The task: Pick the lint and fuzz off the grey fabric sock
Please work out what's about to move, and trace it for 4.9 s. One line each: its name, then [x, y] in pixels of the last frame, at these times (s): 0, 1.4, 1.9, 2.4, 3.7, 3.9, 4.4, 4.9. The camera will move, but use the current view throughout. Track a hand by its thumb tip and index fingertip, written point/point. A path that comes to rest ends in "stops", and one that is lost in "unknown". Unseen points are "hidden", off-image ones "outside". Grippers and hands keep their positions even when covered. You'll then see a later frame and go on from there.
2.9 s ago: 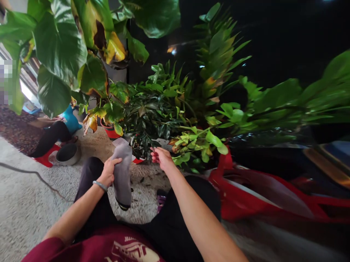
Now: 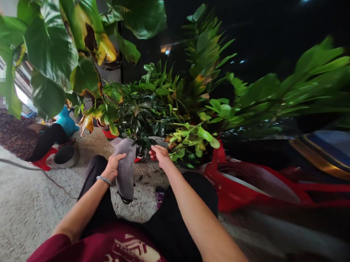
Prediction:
grey fabric mitt (sock): [125, 168] [152, 128] [146, 129] [144, 146] [137, 124] [135, 151] [127, 140] [121, 127]
left hand: [127, 152]/[125, 151] [151, 131]/[150, 124] [146, 133]/[145, 125] [145, 148]/[146, 142] [137, 128]/[135, 122] [140, 150]/[137, 144] [132, 140]/[129, 134] [123, 129]/[119, 125]

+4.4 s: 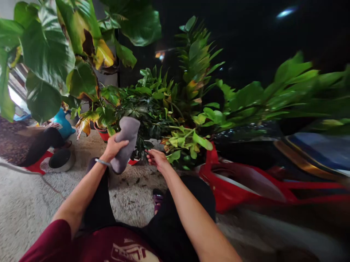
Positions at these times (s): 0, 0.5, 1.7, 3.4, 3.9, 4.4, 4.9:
grey fabric mitt (sock): [125, 143] [118, 130] [108, 125] [130, 134] [142, 154] [138, 159] [137, 157]
left hand: [130, 143]/[127, 137] [120, 132]/[117, 128] [110, 125]/[105, 123] [133, 134]/[126, 130] [147, 151]/[146, 146] [146, 156]/[145, 152] [142, 155]/[142, 147]

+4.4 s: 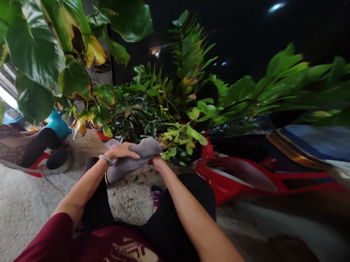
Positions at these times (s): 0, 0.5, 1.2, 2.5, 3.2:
grey fabric mitt (sock): [134, 158] [133, 155] [131, 161] [121, 164] [115, 151]
left hand: [141, 154]/[141, 150] [138, 153]/[138, 145] [134, 161]/[135, 154] [121, 152]/[120, 152] [114, 149]/[113, 144]

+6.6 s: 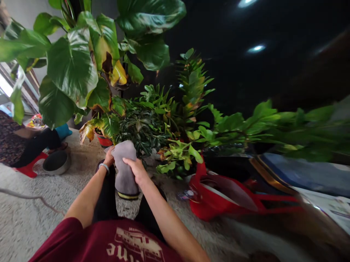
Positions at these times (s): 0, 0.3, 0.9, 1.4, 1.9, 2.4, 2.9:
grey fabric mitt (sock): [126, 169] [134, 139] [153, 137] [161, 144] [159, 145] [153, 170] [144, 176]
right hand: [122, 158]/[123, 159] [133, 137]/[132, 137] [151, 140]/[152, 137] [162, 142]/[164, 141] [155, 152]/[160, 148] [155, 158]/[156, 157] [145, 169]/[146, 168]

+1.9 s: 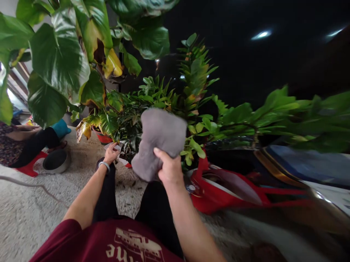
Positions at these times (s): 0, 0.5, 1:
grey fabric mitt (sock): [158, 143] [152, 168] [143, 175]
right hand: [154, 149]/[159, 145] [154, 156]/[155, 155] [144, 168]/[145, 166]

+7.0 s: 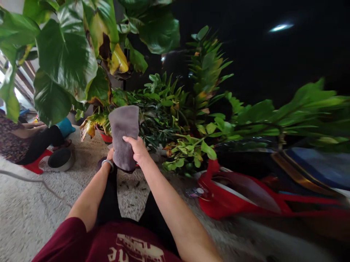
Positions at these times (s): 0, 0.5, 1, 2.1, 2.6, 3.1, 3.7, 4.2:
grey fabric mitt (sock): [125, 137] [129, 142] [142, 160] [162, 165] [154, 172] [147, 178] [148, 180] [147, 173]
right hand: [123, 140]/[125, 138] [127, 143]/[129, 141] [142, 156]/[143, 153] [165, 158]/[169, 154] unknown

